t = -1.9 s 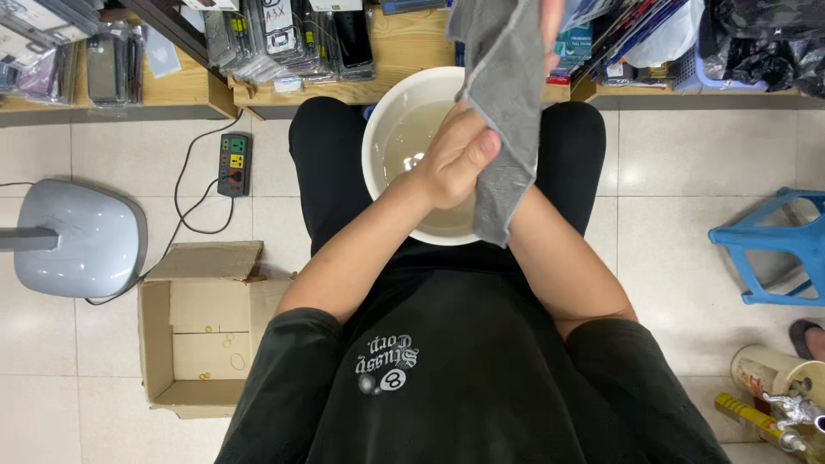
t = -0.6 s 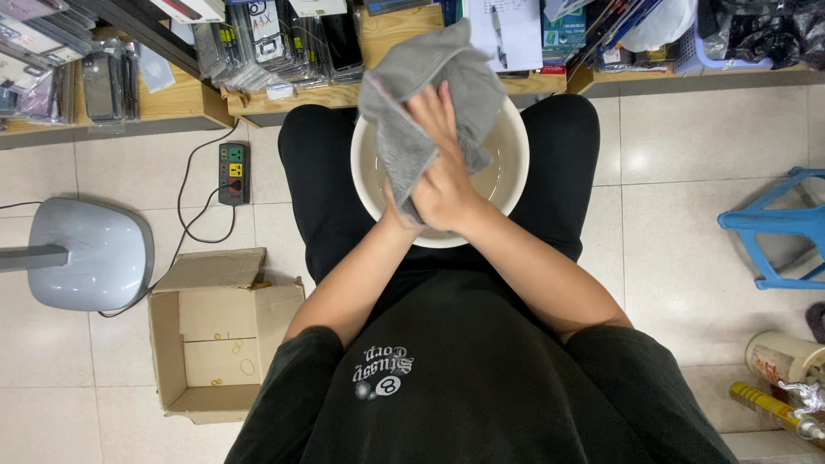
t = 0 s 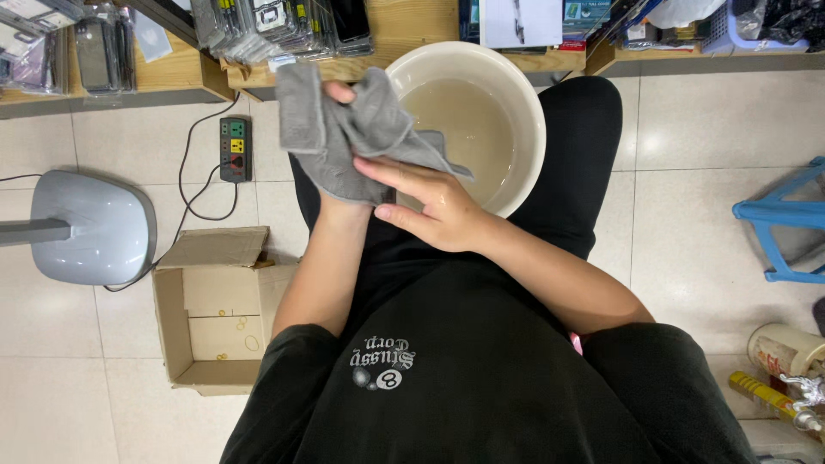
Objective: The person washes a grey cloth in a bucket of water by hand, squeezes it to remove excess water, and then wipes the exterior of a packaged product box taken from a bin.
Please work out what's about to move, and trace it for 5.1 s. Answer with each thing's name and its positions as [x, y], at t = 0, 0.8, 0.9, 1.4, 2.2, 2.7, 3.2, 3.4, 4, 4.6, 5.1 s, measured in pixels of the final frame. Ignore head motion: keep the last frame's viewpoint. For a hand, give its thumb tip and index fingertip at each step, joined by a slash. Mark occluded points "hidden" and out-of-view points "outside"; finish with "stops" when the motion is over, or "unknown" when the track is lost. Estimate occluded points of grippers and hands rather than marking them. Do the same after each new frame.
grey cloth: [355, 135] [348, 216] [326, 240] [320, 245] [327, 127] [361, 102] [373, 107] [374, 110] [402, 104] [413, 60] outside
white plastic basin: [458, 131] [458, 131] [453, 139] [451, 138] [629, 50] [699, 125] [618, 139] [608, 132] [610, 115] [594, 45] [594, 45]
left hand: [315, 114]/[347, 106] [324, 215]/[319, 196] [297, 208]/[295, 200] [277, 209]/[290, 208] [275, 99]/[296, 86] [326, 75]/[338, 73] [345, 80]/[353, 84] [346, 83]/[355, 90] [391, 112]/[379, 97] [374, 34]/[414, 33] outside
right hand: [379, 215]/[363, 172] [475, 85]/[474, 61] [488, 81]/[494, 51] [501, 96]/[520, 78] [730, 91]/[759, 92] [716, 203]/[731, 210] [608, 196]/[621, 198] [593, 187]/[602, 192] [591, 162]/[585, 176] [609, 32]/[606, 26] outside

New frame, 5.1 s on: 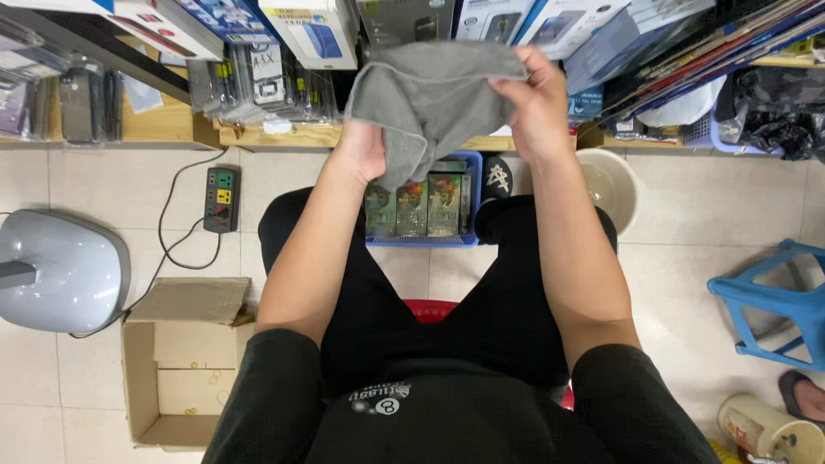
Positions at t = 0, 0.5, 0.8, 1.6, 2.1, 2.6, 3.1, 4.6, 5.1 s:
grey cloth: [428, 101] [465, 117] [452, 105] [448, 97] [454, 109] [458, 143] [428, 133] [450, 104] [444, 89]
left hand: [369, 86]/[420, 100] [418, 108]/[422, 105] [379, 95]/[386, 94] [347, 74]/[362, 69] [331, 132]/[360, 127] [431, 161]/[432, 125] [447, 121]/[428, 125] [393, 82]/[389, 86] [348, 65]/[343, 72]
right hand: [490, 92]/[495, 75] [517, 97]/[529, 67] [519, 96]/[523, 68] [553, 74]/[549, 68] [558, 103]/[543, 85] [460, 135]/[461, 114] [458, 150]/[462, 134] [534, 73]/[532, 78] [564, 58]/[556, 59]

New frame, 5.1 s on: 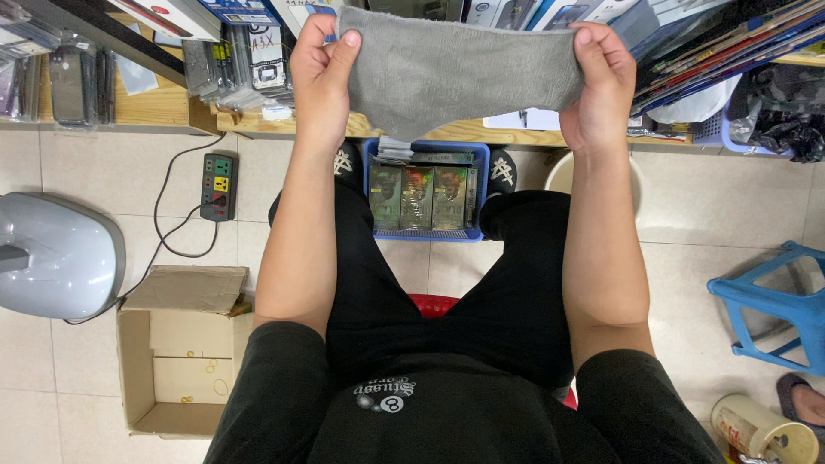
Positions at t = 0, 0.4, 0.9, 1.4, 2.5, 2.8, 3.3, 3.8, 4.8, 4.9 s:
grey cloth: [454, 71] [437, 113] [457, 87] [438, 80] [455, 99] [444, 108] [451, 104] [437, 144] [405, 62] [413, 58]
left hand: [352, 41]/[346, 49] [352, 28]/[388, 52] [370, 70]/[358, 41] [361, 57]/[349, 27] [442, 98]/[414, 97] [440, 90]/[433, 90] [429, 109]/[423, 89] [459, 121]/[440, 120] [291, 28]/[294, 28] [299, 28]/[300, 26]
right hand: [583, 40]/[574, 40] [554, 38]/[485, 76] [528, 86]/[542, 67] [523, 88]/[529, 67] [485, 101]/[492, 94] [478, 105]/[488, 78] [480, 97]/[496, 111] [452, 132]/[457, 119] [515, 79]/[518, 77] [531, 65]/[537, 66]

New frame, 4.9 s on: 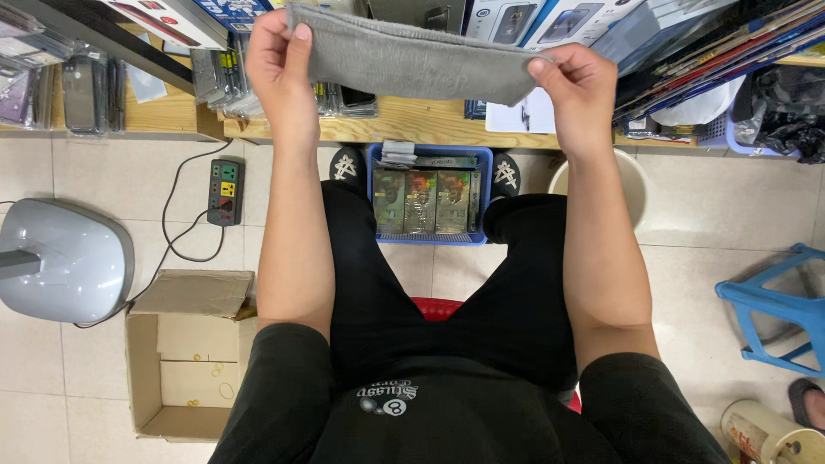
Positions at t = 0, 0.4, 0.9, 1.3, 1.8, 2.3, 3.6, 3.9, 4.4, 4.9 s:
grey cloth: [415, 62] [448, 70] [453, 68] [455, 81] [455, 95] [459, 81] [442, 135] [453, 137] [401, 95] [463, 99]
left hand: [303, 35]/[304, 32] [341, 39]/[323, 60] [337, 42]/[332, 58] [375, 51]/[369, 66] [458, 100]/[453, 94] [464, 109]/[462, 84] [425, 120]/[422, 114] [465, 147]/[427, 140] [404, 71]/[375, 91] [438, 87]/[428, 68]
right hand: [532, 68]/[537, 69] [565, 57]/[573, 48] [573, 59]/[578, 52] [546, 55]/[555, 67] [470, 98]/[469, 88] [468, 102]/[459, 91] [473, 114]/[483, 88] [460, 127]/[475, 101] [477, 102]/[472, 93] [496, 80]/[460, 76]

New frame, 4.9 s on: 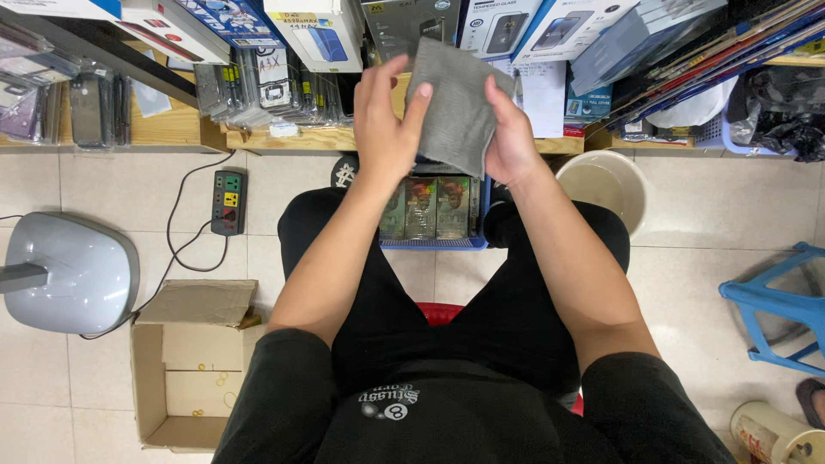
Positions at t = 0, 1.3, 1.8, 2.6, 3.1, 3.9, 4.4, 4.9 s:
grey cloth: [456, 106] hidden hidden [556, 54] [535, 71] [463, 86] [503, 82] [457, 103]
shiny green screen protector package: [452, 208] [452, 208] [459, 203] [522, 93] [463, 95] [438, 120] [434, 101] [449, 115]
left hand: [431, 95]/[422, 76] [454, 201]/[452, 169] [473, 214]/[461, 201] [474, 134]/[478, 111] [427, 98]/[464, 86] [424, 115]/[457, 93] [402, 95]/[452, 93] [414, 114]/[450, 94]

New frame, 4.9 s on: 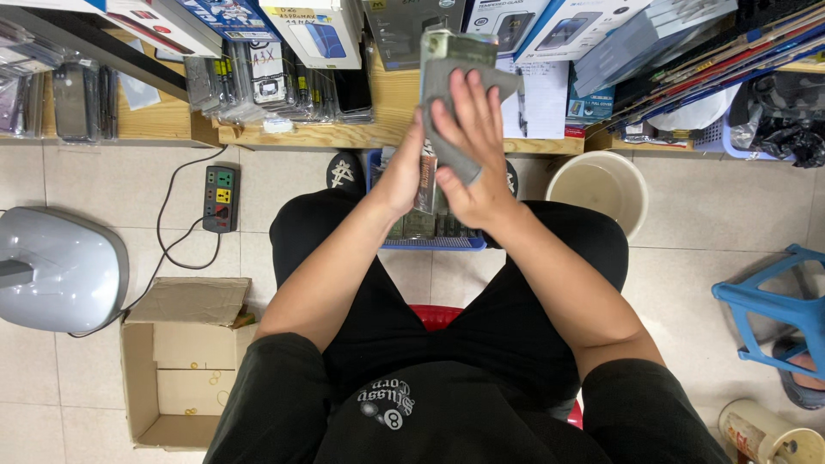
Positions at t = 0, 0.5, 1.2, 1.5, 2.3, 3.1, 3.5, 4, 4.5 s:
grey cloth: [464, 110] [534, 73] [453, 139] [515, 95] [455, 143] [541, 83] [464, 128] [461, 119] [511, 94]
shiny green screen protector package: [454, 119] [469, 137] [413, 100] [453, 143] [418, 105] [473, 136] [398, 85] [448, 119] [437, 120]
left hand: [419, 117]/[455, 97] [432, 125]/[469, 113] [387, 87]/[402, 57] [442, 119]/[454, 85] [397, 91]/[417, 76] [440, 126]/[454, 85] [348, 84]/[419, 59] [418, 116]/[459, 102] [419, 112]/[431, 78]
right hand: [445, 179]/[442, 111] [571, 88]/[553, 62] [465, 201]/[445, 133] [515, 156]/[512, 82] [463, 201]/[444, 138] [557, 102]/[556, 81] [457, 205]/[452, 137] [443, 182]/[438, 114] [548, 108]/[536, 71]

